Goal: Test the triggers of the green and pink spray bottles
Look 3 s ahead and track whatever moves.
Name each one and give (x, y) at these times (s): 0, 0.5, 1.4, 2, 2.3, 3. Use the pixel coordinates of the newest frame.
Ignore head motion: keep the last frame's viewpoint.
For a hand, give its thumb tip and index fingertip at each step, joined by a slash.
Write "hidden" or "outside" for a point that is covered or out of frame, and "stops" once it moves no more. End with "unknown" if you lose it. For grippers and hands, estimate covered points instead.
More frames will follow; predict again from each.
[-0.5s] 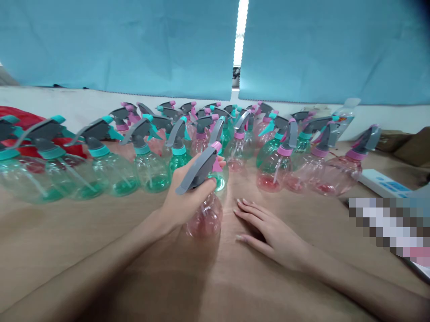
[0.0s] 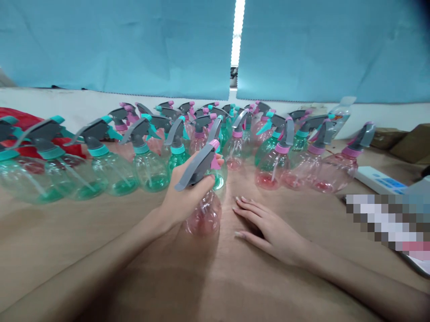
left hand: (212, 177)/(220, 174) (211, 177)/(221, 165) (212, 178)/(218, 172) (214, 181)/(224, 161) (215, 180)/(225, 162) unknown

